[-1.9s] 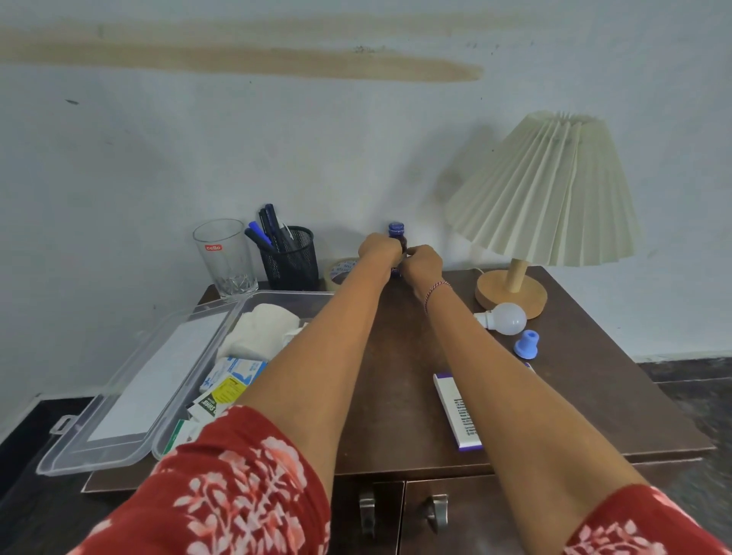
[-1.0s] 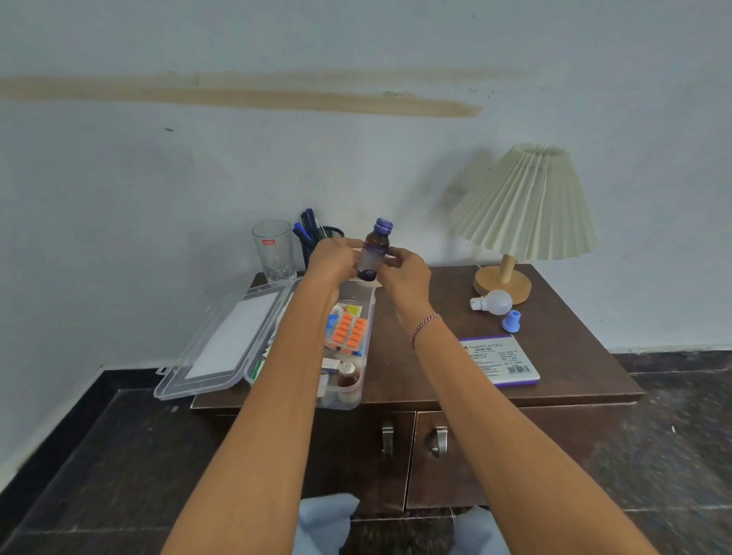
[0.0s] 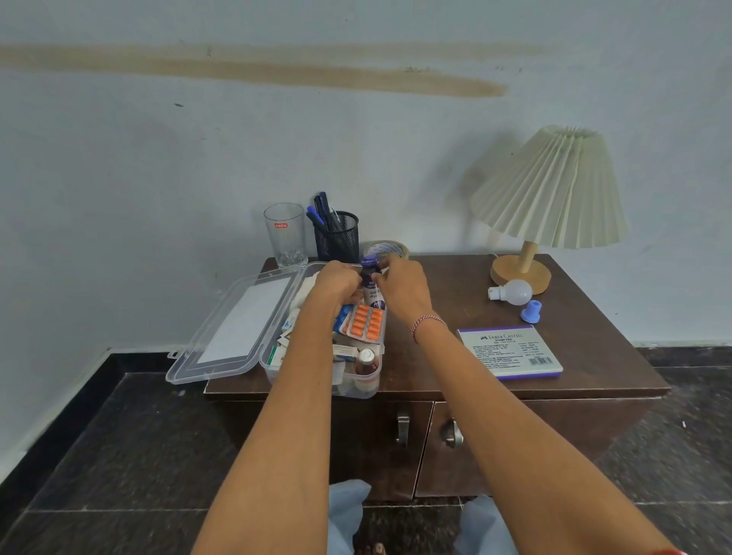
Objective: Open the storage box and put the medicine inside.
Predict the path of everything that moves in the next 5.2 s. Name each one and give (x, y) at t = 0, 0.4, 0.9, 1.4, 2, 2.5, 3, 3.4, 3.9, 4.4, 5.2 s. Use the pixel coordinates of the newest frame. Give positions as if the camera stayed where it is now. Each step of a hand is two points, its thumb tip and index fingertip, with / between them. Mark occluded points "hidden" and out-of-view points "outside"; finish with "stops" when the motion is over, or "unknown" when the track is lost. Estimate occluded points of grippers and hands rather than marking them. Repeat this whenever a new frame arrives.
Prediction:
brown medicine bottle with blue cap: (371, 279) (368, 282) (361, 284) (361, 290) (359, 316) stops
left hand: (355, 283)/(363, 279) (355, 279)/(362, 279) (350, 286)/(353, 286) (350, 283)/(355, 291) (341, 269)/(337, 272) (331, 288)/(322, 287) (312, 314)/(290, 294) (265, 302)/(247, 294) (236, 316)/(214, 325) (208, 332)/(169, 344) (169, 279)/(134, 261)
right hand: (374, 271)/(382, 259) (372, 270)/(374, 245) (369, 280)/(371, 267) (370, 284)/(373, 272) (373, 262)/(377, 256) (362, 298)/(364, 282) (328, 307)/(338, 274) (291, 315)/(297, 289) (269, 341)/(261, 323) (275, 347)/(263, 327) (278, 338)/(250, 333)

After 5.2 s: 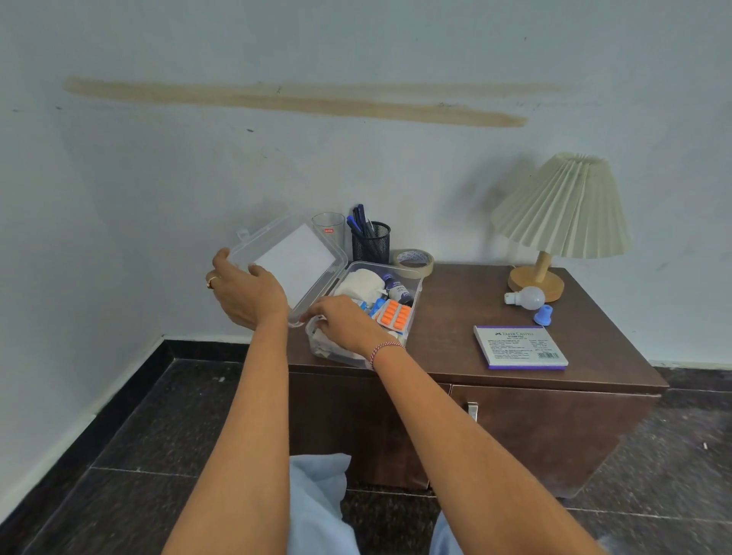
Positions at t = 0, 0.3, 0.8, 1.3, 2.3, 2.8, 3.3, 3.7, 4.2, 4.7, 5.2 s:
left hand: (245, 265)/(220, 250) (249, 232)/(242, 230) (257, 227)/(253, 220) (261, 232)/(265, 227) (303, 260)/(303, 266) (320, 317)/(310, 306) (322, 325)/(314, 300) (315, 324)/(307, 311) (313, 324)/(309, 301) (317, 321)/(313, 301) (334, 334)/(320, 306)
right hand: (324, 318)/(300, 314) (327, 280)/(313, 271) (321, 211)/(285, 183) (322, 199)/(316, 204) (384, 262)/(377, 247) (389, 317)/(378, 300) (386, 319)/(381, 308) (392, 334)/(377, 300) (393, 326)/(381, 301) (391, 325)/(380, 297) (395, 339)/(380, 299)

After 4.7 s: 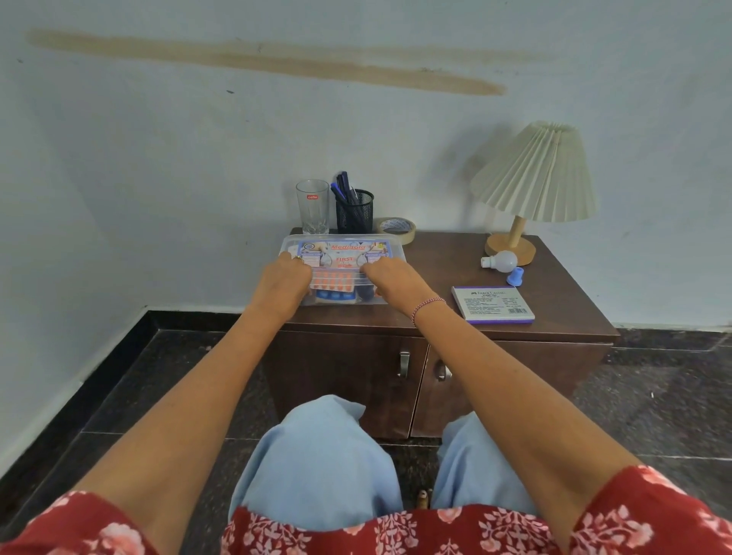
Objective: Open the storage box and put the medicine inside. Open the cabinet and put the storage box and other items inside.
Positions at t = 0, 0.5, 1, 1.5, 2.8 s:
brown cabinet door: (530, 378) (530, 378) (530, 378) (530, 378) (514, 394)
left hand: (303, 283)/(299, 263) (320, 293)/(306, 268) (382, 304)/(371, 267) (405, 279)/(391, 248) (420, 367)/(417, 327)
right hand: (374, 285)/(364, 259) (378, 298)/(364, 260) (394, 282)/(386, 254) (396, 257)/(392, 232) (450, 367)/(449, 362)

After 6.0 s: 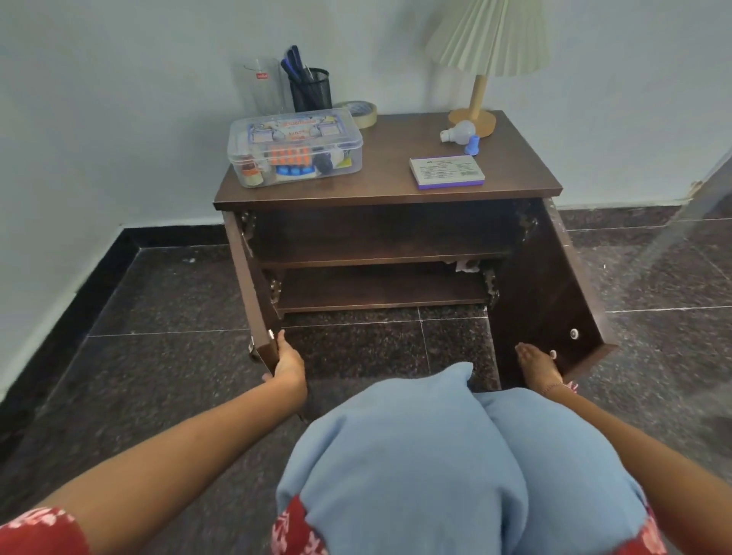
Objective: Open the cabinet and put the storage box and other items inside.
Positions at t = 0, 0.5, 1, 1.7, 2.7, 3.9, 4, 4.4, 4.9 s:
clear plastic storage box with hinged lid: (296, 146) (296, 146) (296, 146) (296, 146) (296, 146) (293, 171) (292, 176) (306, 222) (357, 255)
brown cabinet door: hidden hidden (544, 302) (555, 283) stops

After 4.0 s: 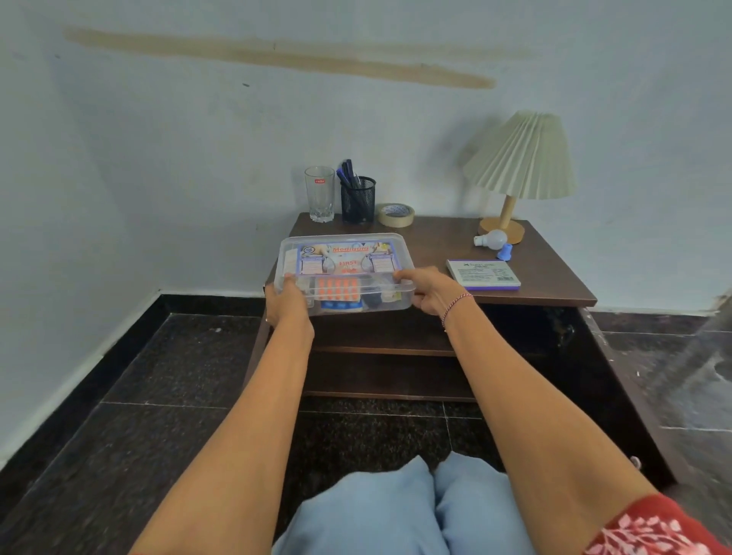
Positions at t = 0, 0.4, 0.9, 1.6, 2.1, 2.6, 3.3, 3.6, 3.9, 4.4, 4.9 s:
clear plastic storage box with hinged lid: (344, 272) (358, 316) (401, 350) (451, 335) (458, 327) (469, 320) stops
flat white and purple stamp pad box: (484, 275) (484, 275) (484, 275) (484, 275) (484, 275) (484, 275) (484, 275) (484, 275) (480, 275) (470, 282) (461, 288)
left hand: (289, 278)/(283, 280) (294, 327)/(283, 315) (341, 353)/(334, 344) (408, 332)/(398, 337) (441, 341)/(430, 305) (469, 358)/(456, 312) (469, 343)/(473, 323) (472, 285)/(450, 261) (474, 284)/(453, 269) (449, 294)/(441, 276) (433, 295)/(428, 286)
right hand: (388, 278)/(399, 276) (411, 343)/(411, 336) (452, 371)/(452, 370) (500, 341)/(504, 344) (488, 335)/(501, 317) (475, 340)/(482, 316) (482, 335)/(488, 323) (505, 280)/(522, 264) (506, 281)/(512, 269) (503, 287)/(507, 274) (495, 293)/(493, 285)

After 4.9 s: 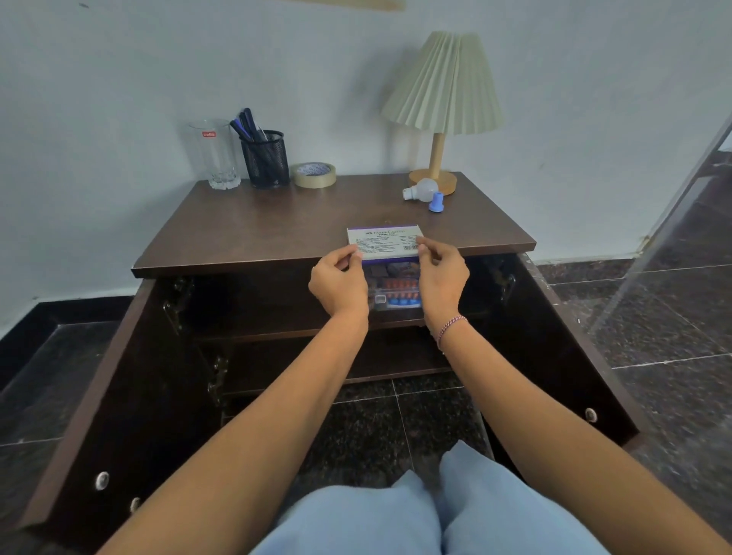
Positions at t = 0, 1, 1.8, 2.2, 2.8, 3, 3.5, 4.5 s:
flat white and purple stamp pad box: (385, 243) (304, 304) (301, 295) (301, 293) (321, 285) stops
small blue stamp: (436, 203) (436, 203) (436, 203) (436, 203) (436, 203) (436, 203) (436, 203) (392, 196)
left hand: (353, 254)/(348, 245) (273, 324)/(266, 310) (278, 308)/(278, 305) (291, 305)/(282, 293) (343, 240)/(340, 251) (374, 181)/(371, 191) (404, 201)/(407, 195) (393, 200)/(384, 192)
right hand: (425, 244)/(423, 236) (335, 318)/(334, 313) (331, 316)/(323, 293) (326, 321)/(320, 292) (369, 243)/(358, 234) (409, 192)/(397, 180) (468, 197)/(460, 203) (385, 199)/(394, 190)

